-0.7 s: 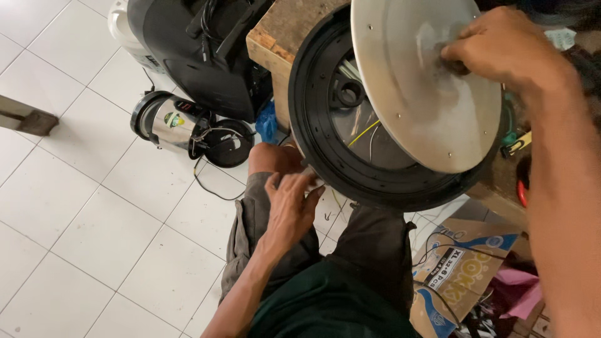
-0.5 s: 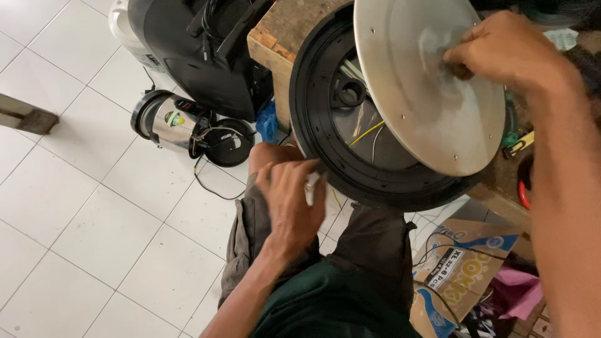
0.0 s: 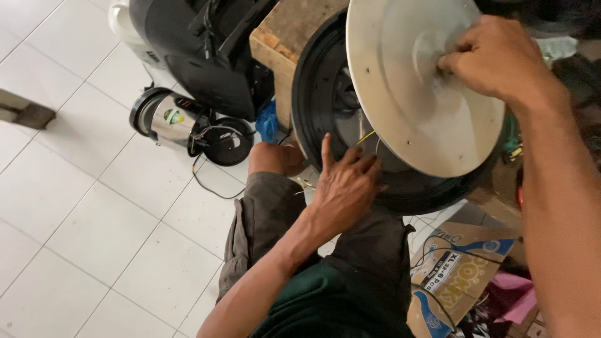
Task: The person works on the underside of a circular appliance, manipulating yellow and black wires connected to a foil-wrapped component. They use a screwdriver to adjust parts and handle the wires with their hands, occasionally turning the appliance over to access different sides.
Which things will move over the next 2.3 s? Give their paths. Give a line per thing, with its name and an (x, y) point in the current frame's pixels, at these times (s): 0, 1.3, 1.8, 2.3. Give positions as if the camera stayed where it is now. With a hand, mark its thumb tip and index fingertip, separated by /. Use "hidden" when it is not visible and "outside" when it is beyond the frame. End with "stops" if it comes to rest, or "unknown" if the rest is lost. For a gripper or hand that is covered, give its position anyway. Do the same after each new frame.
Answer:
round silver metal plate: (425, 73) (414, 88) (407, 90) (418, 84)
left hand: (386, 192)/(378, 166) (325, 160)/(312, 121) (326, 162)/(318, 120) (327, 161)/(311, 119)
right hand: (440, 66)/(455, 81) (427, 82)/(439, 85) (416, 81)/(426, 85) (435, 78)/(445, 87)

